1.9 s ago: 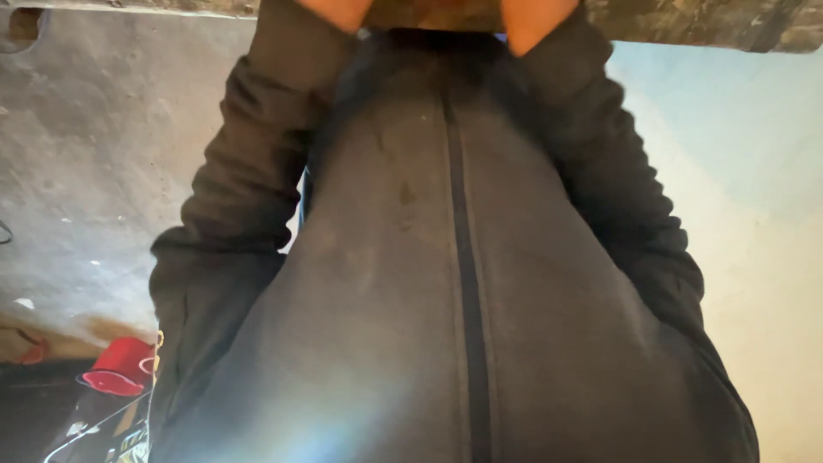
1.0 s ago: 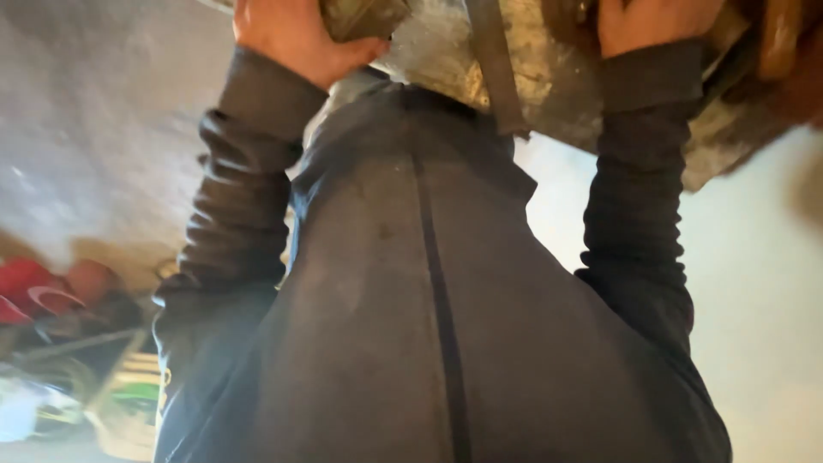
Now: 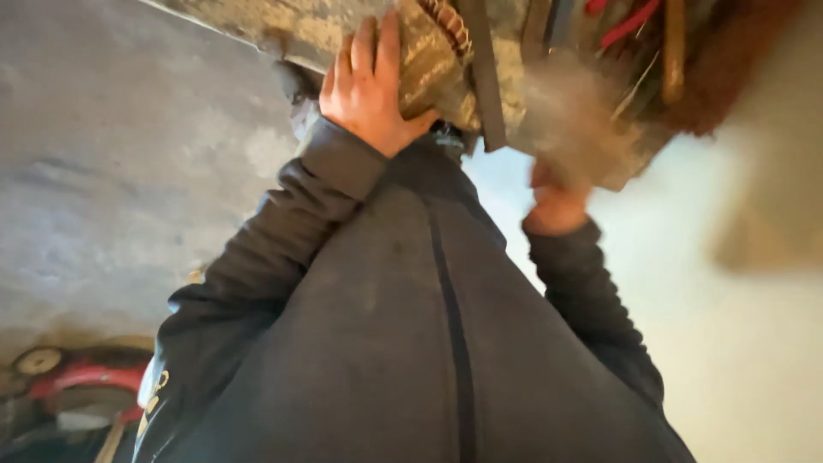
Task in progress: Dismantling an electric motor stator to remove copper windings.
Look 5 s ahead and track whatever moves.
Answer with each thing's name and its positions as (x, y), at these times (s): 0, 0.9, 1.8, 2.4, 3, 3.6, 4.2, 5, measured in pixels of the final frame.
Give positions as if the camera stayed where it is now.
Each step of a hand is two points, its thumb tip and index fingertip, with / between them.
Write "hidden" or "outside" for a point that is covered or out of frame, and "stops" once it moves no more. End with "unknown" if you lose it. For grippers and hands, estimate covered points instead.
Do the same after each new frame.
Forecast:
motor stator with copper windings: (427, 58) (434, 58) (452, 27) (456, 49) (451, 57) (442, 69) (444, 62) (440, 49)
wooden-handled lump hammer: (568, 126) (505, 100) (558, 48) (528, 96) (538, 92) (619, 183) (510, 113) (554, 121)
left hand: (434, 107)/(391, 6) (439, 108)/(411, 13) (434, 92)/outside (448, 103)/(452, 18) (441, 109)/(441, 10) (436, 108)/(444, 9) (434, 111)/(435, 14) (423, 112)/outside
right hand: (554, 140)/(567, 123) (549, 144)/(572, 123) (544, 121)/(565, 104) (530, 155)/(517, 153) (524, 172)/(540, 153) (555, 199)/(573, 178) (517, 176)/(524, 163) (537, 176)/(535, 169)

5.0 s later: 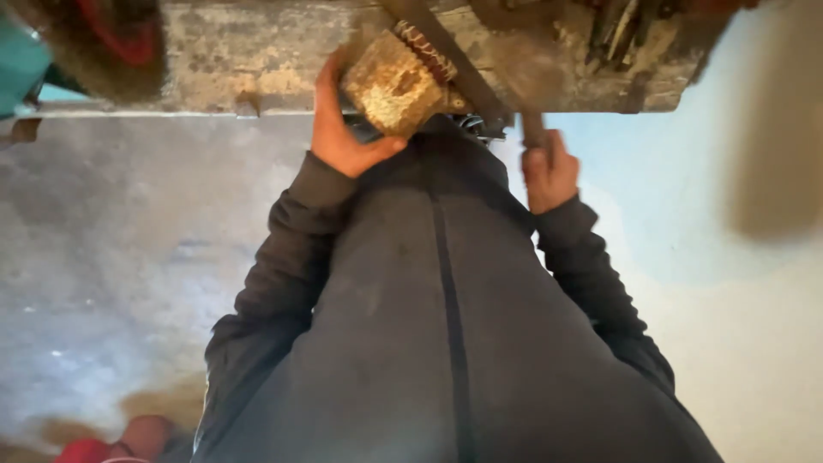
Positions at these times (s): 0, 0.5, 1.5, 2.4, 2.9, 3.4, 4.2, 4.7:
motor stator with copper windings: (395, 80) (380, 68) (350, 55) (361, 62) (354, 71) (363, 55) (351, 49) (360, 65)
wooden-handled lump hammer: (531, 87) (498, 90) (516, 21) (508, 28) (506, 15) (526, 46) outside (427, 58)
left hand: (405, 137)/(345, 52) (381, 115)/(344, 37) (375, 100)/(321, 48) (381, 108)/(329, 56) (373, 117)/(330, 61) (376, 106)/(334, 49) (372, 97)/(327, 43) (371, 113)/(319, 48)
right hand: (536, 145)/(534, 138) (493, 154)/(493, 146) (521, 92)/(535, 77) (505, 108)/(519, 78) (510, 89)/(523, 54) (496, 99)/(511, 61) (489, 71)/(508, 60) (453, 116)/(468, 92)

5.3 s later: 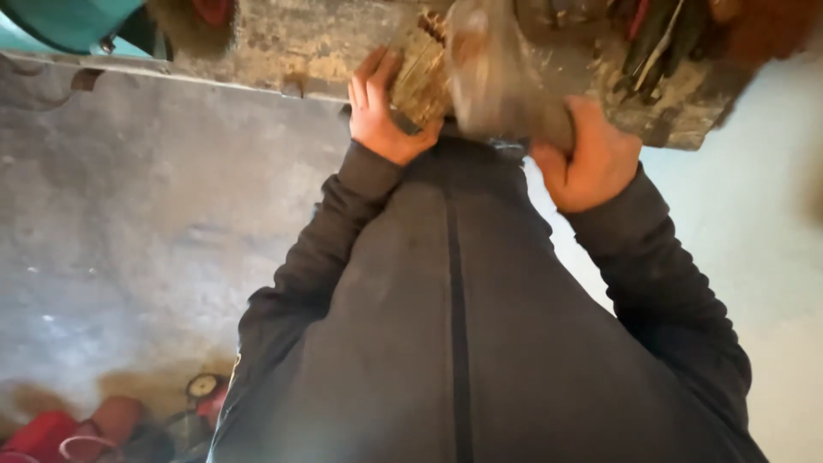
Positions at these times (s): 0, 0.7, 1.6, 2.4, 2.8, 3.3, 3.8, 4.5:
motor stator with copper windings: (420, 71) (434, 70) (432, 67) (423, 73) (439, 55) (441, 66) (420, 51) (405, 35)
wooden-handled lump hammer: (499, 84) (522, 34) (535, 14) (523, 46) (509, 91) (526, 76) (574, 61) (477, 46)
left hand: (434, 118)/(390, 56) (439, 124)/(396, 67) (435, 118)/(410, 75) (419, 127)/(406, 97) (432, 100)/(380, 6) (448, 129)/(434, 31) (424, 89)/(385, 19) (417, 83)/outside
right hand: (533, 132)/(555, 97) (535, 105)/(560, 79) (547, 100)/(580, 68) (519, 121)/(548, 94) (522, 154)/(531, 135) (539, 141)/(546, 121) (555, 136)/(558, 103) (500, 112)/(521, 86)

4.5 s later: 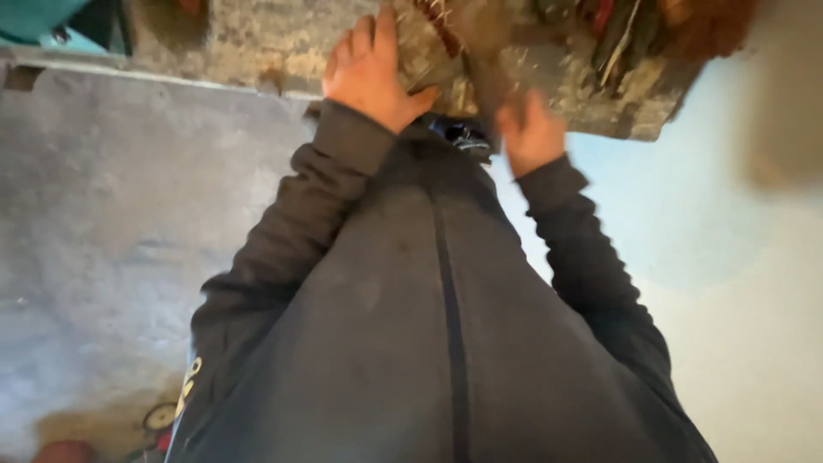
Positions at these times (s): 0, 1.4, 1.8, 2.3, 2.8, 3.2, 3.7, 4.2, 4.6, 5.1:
motor stator with copper windings: (422, 45) (414, 47) (422, 43) (435, 63) (444, 55) (443, 65) (448, 71) (442, 66) (453, 57) (442, 57)
wooden-handled lump hammer: (489, 58) (545, 37) (550, 36) (489, 71) (539, 38) (498, 35) (547, 48) (567, 51) (507, 76) (491, 62)
left hand: (429, 92)/(382, 4) (420, 101)/(376, 23) (419, 101)/(378, 24) (431, 109)/outside (444, 100)/(409, 11) (429, 88)/(431, 30) (443, 118)/(408, 37) (441, 109)/(406, 28) (444, 103)/outside (440, 109)/outside
right hand: (510, 120)/(529, 96) (536, 92)/(567, 69) (533, 88)/(560, 70) (502, 124)/(513, 110) (523, 99)/(547, 74) (514, 108)/(538, 83) (530, 99)/(558, 83) (538, 93)/(565, 75) (508, 133)/(517, 121) (494, 128)/(492, 119)

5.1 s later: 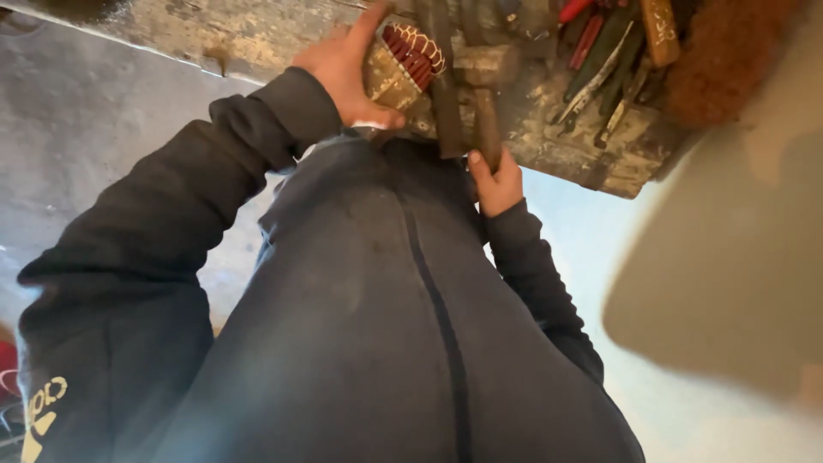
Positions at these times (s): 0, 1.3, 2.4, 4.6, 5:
motor stator with copper windings: (401, 71) (362, 41) (379, 31) (394, 110) (394, 96)
wooden-handled lump hammer: (484, 85) (375, 70) (525, 42) (507, 129) (521, 139)
left hand: (396, 124)/outside (368, 90)/outside (371, 95)/outside (383, 134)/(383, 81) (375, 133)/(372, 67)
right hand: (472, 154)/(479, 145) (440, 127)/(470, 89) (497, 105)/(531, 86) (530, 180)/(562, 162) (531, 179)/(568, 167)

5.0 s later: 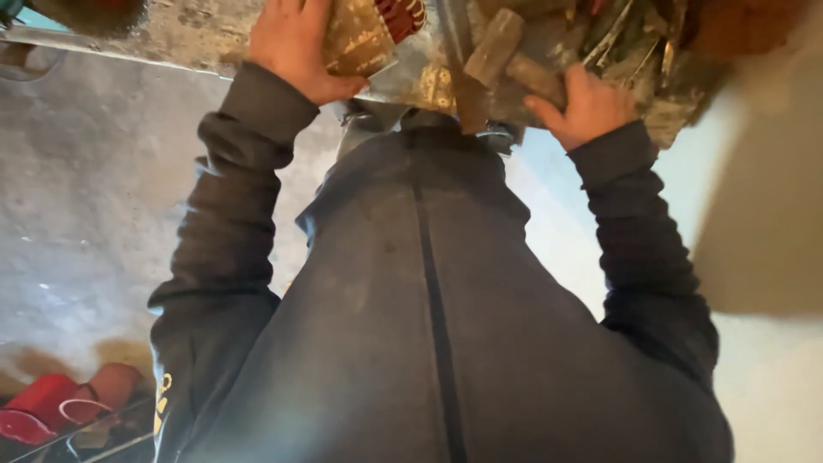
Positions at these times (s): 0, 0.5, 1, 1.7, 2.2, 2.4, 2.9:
motor stator with copper windings: (369, 32) (367, 72) (373, 86) (369, 129) (361, 128) (353, 119) (340, 84)
wooden-handled lump hammer: (512, 58) hidden hidden hidden (432, 69) stops
left hand: (356, 78)/(340, 0) (372, 120)/(334, 31) (383, 134)/(341, 33) (377, 164)/(353, 78) (366, 175)/(345, 88) (359, 155)/(331, 77) (340, 143)/(351, 31)
right hand: (528, 106)/(566, 86) (435, 71)/(448, 50) (400, 51)/(383, 40) (393, 99)/(390, 89) (382, 94)/(388, 91) (355, 92)/(380, 105) (340, 114)/(351, 98)

